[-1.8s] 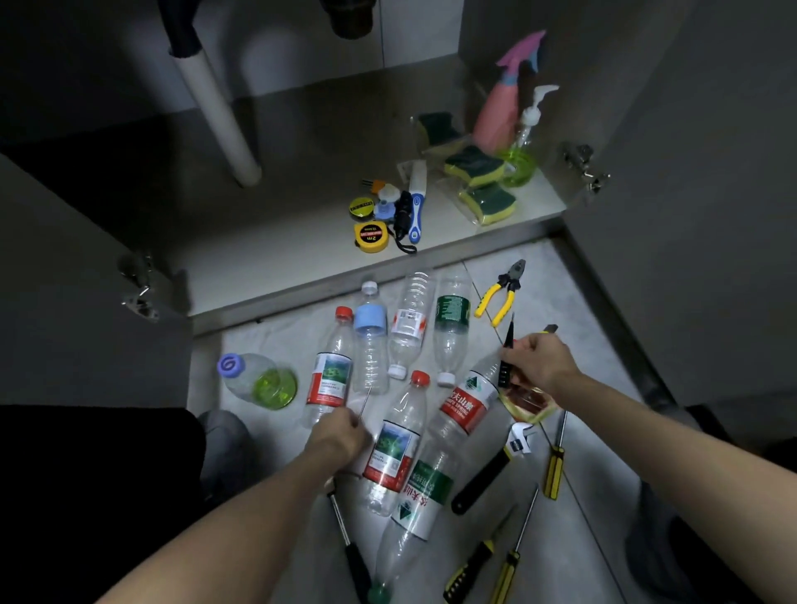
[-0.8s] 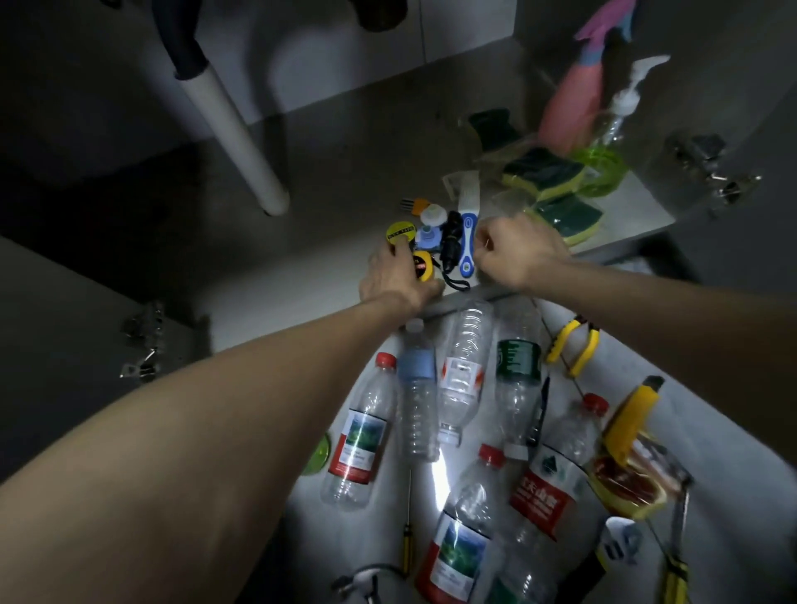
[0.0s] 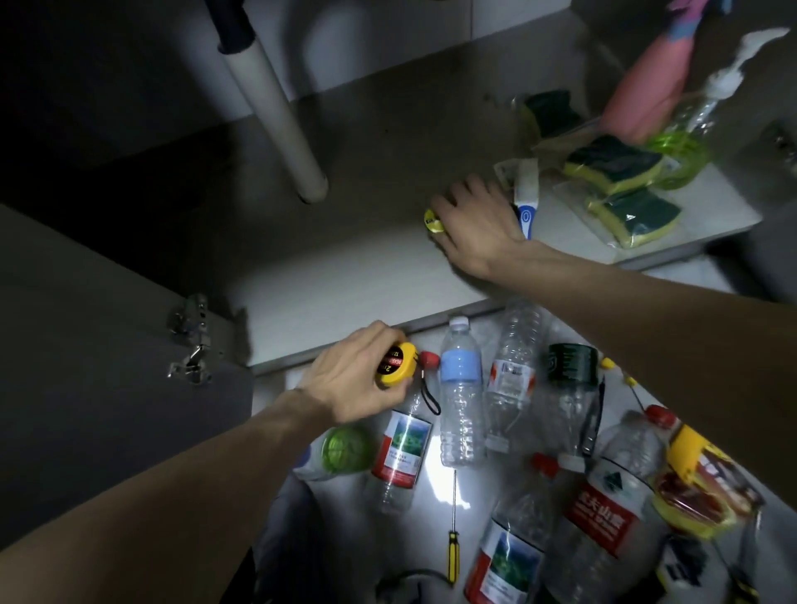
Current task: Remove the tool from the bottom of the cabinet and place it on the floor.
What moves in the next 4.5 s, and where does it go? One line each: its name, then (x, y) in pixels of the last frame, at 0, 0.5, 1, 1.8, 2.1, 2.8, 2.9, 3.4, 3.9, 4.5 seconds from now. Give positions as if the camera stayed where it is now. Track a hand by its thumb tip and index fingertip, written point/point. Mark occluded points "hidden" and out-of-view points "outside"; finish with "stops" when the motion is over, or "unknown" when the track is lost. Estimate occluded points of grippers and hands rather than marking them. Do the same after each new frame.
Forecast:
yellow tape measure: (395, 364) (382, 374) (369, 383) (376, 378) stops
yellow-green tape roll: (436, 220) (477, 390) (473, 511) (469, 496) stops
small blue tape spool: (482, 233) (482, 233) (482, 233) (482, 233) (488, 229) (415, 265) (417, 268) (499, 445) (509, 476) (503, 474)
small white tape spool: (488, 207) (488, 207) (488, 207) (488, 207) (488, 207) (476, 206) (483, 207) (581, 357) (586, 429) (559, 430)
left hand: (409, 383)/(403, 345) (396, 387)/(385, 387) (394, 441)/(384, 435) (469, 255)/(458, 227) (495, 230)/(477, 208) (424, 274)/(418, 258) (425, 277)/(419, 262) (514, 465)/(508, 439) (511, 491)/(506, 458) (460, 433)/(463, 437)
right hand: (441, 232)/(444, 204) (459, 411)/(468, 375) (475, 533)/(483, 505) (558, 245)/(555, 244) (559, 233)/(553, 223) (478, 220)/(490, 188) (474, 224)/(492, 191) (554, 354)/(586, 373) (565, 435)/(591, 427) (517, 422)/(515, 403)

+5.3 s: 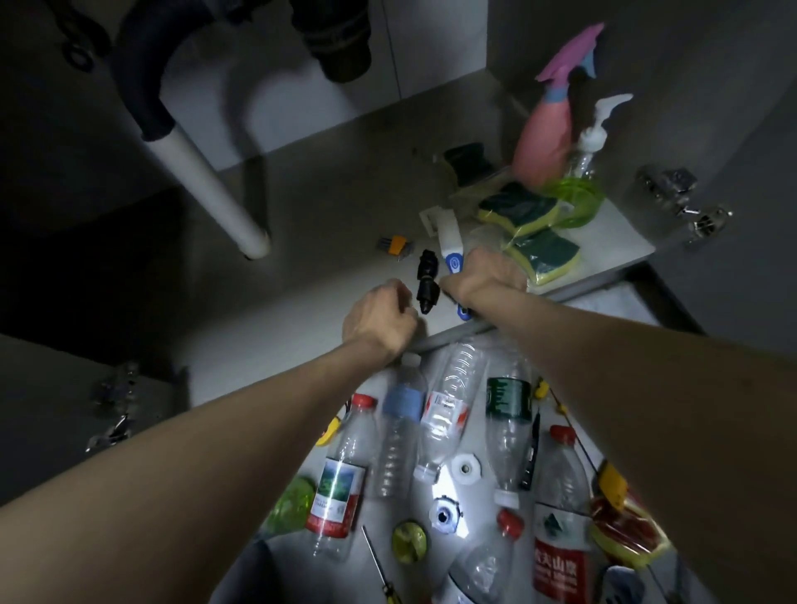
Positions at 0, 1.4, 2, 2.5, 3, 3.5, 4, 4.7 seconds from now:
black plastic fitting: (427, 280) (489, 522) (478, 526) stops
blue and white handled scraper: (453, 259) (649, 422) (588, 458) stops
hex key set in orange holder: (396, 245) (396, 245) (396, 245) (401, 254) (407, 263) (464, 297) (530, 337) (545, 342)
green and yellow sponge in clear bag: (544, 254) (544, 254) (544, 254) (544, 254) (537, 253) (582, 280) (660, 348) (614, 412)
green and yellow sponge in clear bag: (518, 208) (518, 208) (518, 208) (518, 208) (518, 208) (518, 208) (518, 208) (580, 250)
left hand: (408, 305)/(406, 289) (517, 546)/(500, 519) (469, 448)/(471, 443) (426, 262)/(416, 248) (418, 262)/(414, 255) (443, 269)/(429, 271) (554, 324)/(540, 325) (557, 290)/(576, 236)
right hand: (447, 276)/(466, 275) (650, 437)/(662, 447) (627, 359)/(621, 372) (532, 240)/(562, 209) (523, 266)/(566, 226) (575, 292)/(601, 260) (662, 368)/(679, 336) (597, 428)/(631, 416)

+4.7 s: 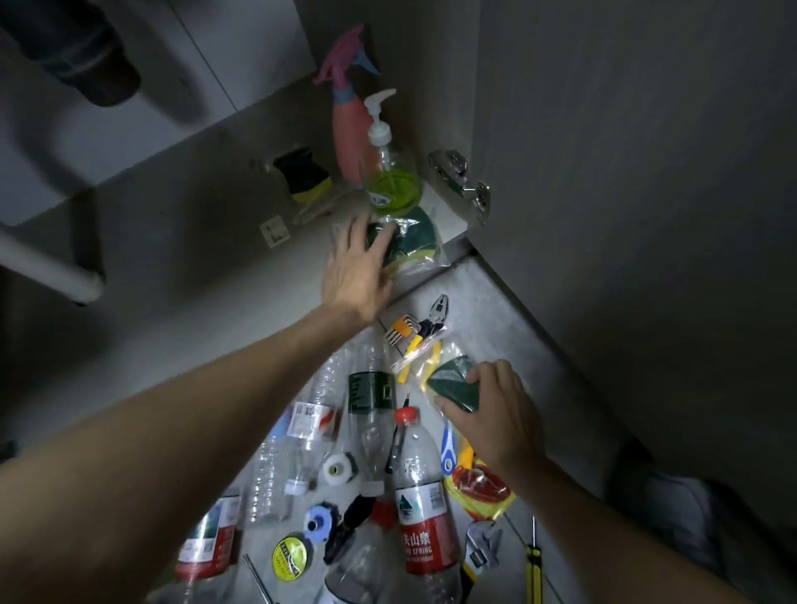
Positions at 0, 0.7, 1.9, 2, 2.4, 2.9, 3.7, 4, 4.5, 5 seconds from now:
green and yellow sponge in clear bag: (405, 237) (348, 394) (351, 401) stops
green and yellow sponge in clear bag: (303, 176) (303, 176) (262, 277) (248, 327) (291, 532) stops
green soap pump bottle: (391, 181) (391, 181) (373, 200) (361, 224) (363, 356) (431, 287) (441, 325) (424, 441) outside (234, 593)
pink spray bottle: (352, 131) (352, 131) (352, 131) (352, 131) (352, 131) (354, 127) (323, 281) (255, 528) outside outside
left hand: (385, 279)/(389, 225) (337, 411)/(324, 374) (266, 317)/(254, 302) (249, 367)/(236, 354) (261, 514)/(252, 481) (348, 151)/(318, 117) (285, 223)/(273, 218) (171, 507)/(149, 502) outside outside
right hand: (439, 401)/(469, 382) (411, 243)/(418, 231) (355, 172)/(382, 153) (341, 190)/(369, 174) (326, 326)/(352, 310) (394, 249)/(433, 229) (415, 292)/(441, 260) (371, 436)/(407, 407) outside outside/(204, 589)

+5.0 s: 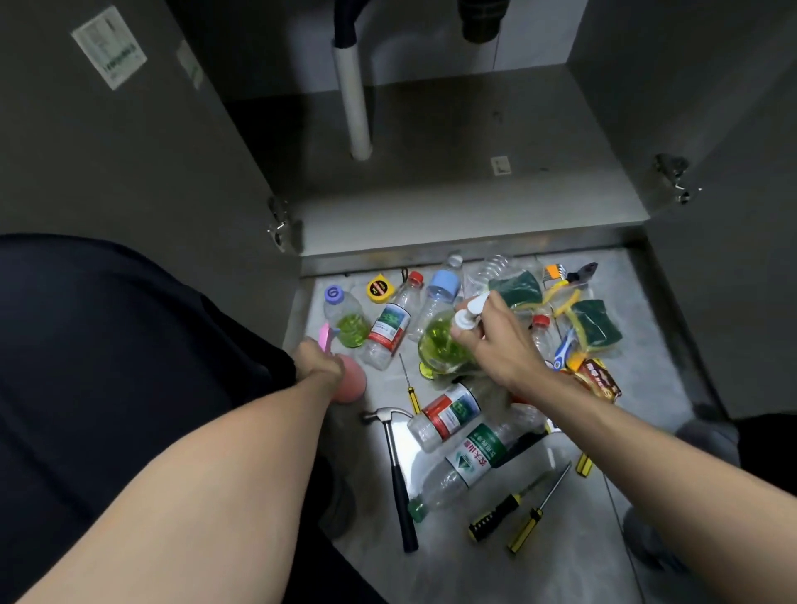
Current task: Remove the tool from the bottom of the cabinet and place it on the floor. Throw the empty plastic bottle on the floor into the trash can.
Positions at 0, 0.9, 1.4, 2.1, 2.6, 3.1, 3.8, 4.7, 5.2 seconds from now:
green soap pump bottle: (447, 339) (617, 465) (642, 417) (650, 420) stops
red-capped bottle with landscape label: (450, 412) (450, 412) (450, 412) (460, 403) (450, 405) (479, 385) (568, 222) hidden outside
green-capped bottle with green and white label: (474, 455) (474, 455) (474, 455) (459, 460) (466, 461) (514, 418) (735, 202) hidden outside
left hand: (331, 356)/(323, 358) (470, 388)/(477, 378) (452, 386)/(443, 385) (461, 432)/(448, 400) (453, 434)/(430, 408) (487, 407)/(459, 393) (589, 250)/(560, 253) unknown
right hand: (452, 326)/(462, 315) (650, 476)/(658, 455) (675, 423)/(704, 400) (498, 476)/(474, 428) (498, 462)/(471, 426) (555, 413)/(536, 381) (723, 192)/(769, 237) unknown

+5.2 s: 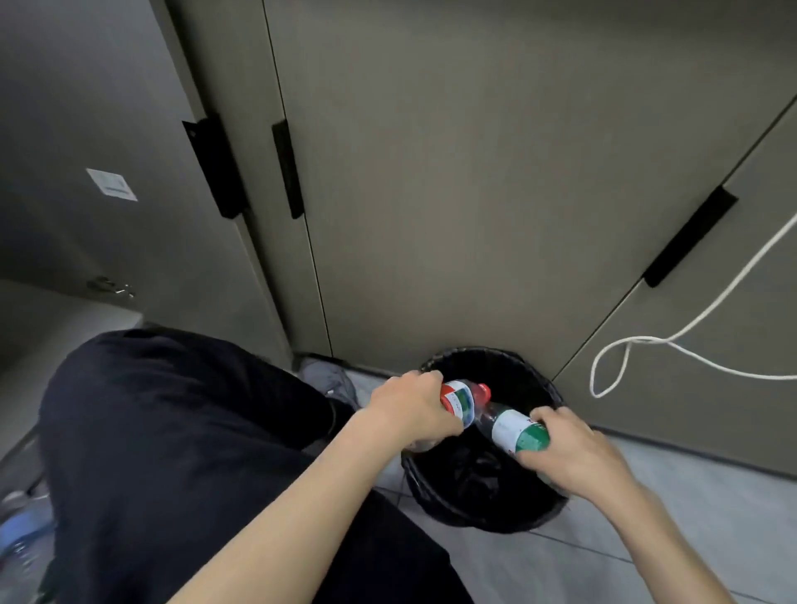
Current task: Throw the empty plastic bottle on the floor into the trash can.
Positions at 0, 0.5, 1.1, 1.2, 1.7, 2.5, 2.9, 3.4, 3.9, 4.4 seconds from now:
red-capped bottle with landscape label: (456, 403) (430, 453) stops
green-capped bottle with green and white label: (517, 432) (460, 468) stops
clear bottle with blue label: (22, 542) (22, 542) (22, 542) (22, 542) (22, 542) (19, 548) outside outside outside (414, 368)
red-capped bottle with red and white label: (150, 486) (150, 486) (150, 486) (150, 486) (150, 486) (157, 477) (115, 432) outside (111, 232) (481, 393)
left hand: (458, 423)/(438, 398) (422, 366)/(406, 376) outside outside (12, 603)/(7, 598) (38, 555)/(22, 583) outside outside outside (414, 405)/(388, 374)
right hand: (516, 454)/(527, 423) (461, 390)/(452, 387) outside outside (154, 498)/(176, 475) (166, 513)/(198, 487) (114, 459)/(148, 455) outside (150, 254)/(189, 207) (488, 400)/(526, 354)

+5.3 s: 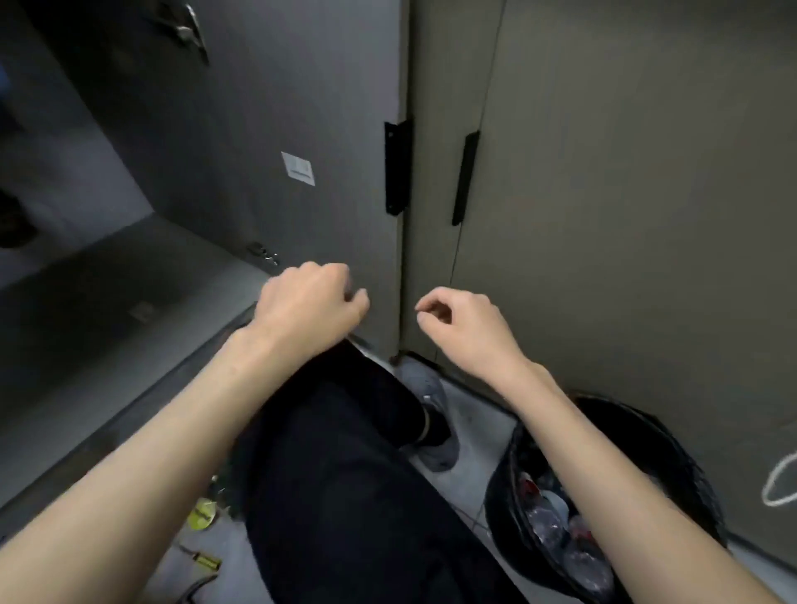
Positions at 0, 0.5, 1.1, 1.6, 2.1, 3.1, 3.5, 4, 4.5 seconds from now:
red-capped bottle with landscape label: (125, 518) (125, 518) (127, 504) (145, 517) (155, 484) (64, 223) (348, 251) (619, 428) (562, 477)
white-capped bottle with dark green label: (247, 413) (247, 413) (247, 413) (244, 417) (245, 394) (217, 208) (471, 347) (642, 528) (611, 528)
left hand: (364, 287)/(343, 299) (93, 406)/(87, 418) (128, 495)/(111, 482) (155, 511)/(120, 508) (166, 471)/(137, 481) (56, 202)/(63, 203) (384, 267)/(355, 216) (625, 462)/(610, 403) (547, 437)/(559, 434)
right hand: (423, 318)/(416, 315) (125, 316)/(143, 306) (259, 437)/(271, 435) (240, 444)/(261, 445) (269, 392)/(281, 391) (135, 49)/(182, 106) (451, 223)/(455, 253) (666, 450)/(672, 461) (643, 476)/(633, 463)

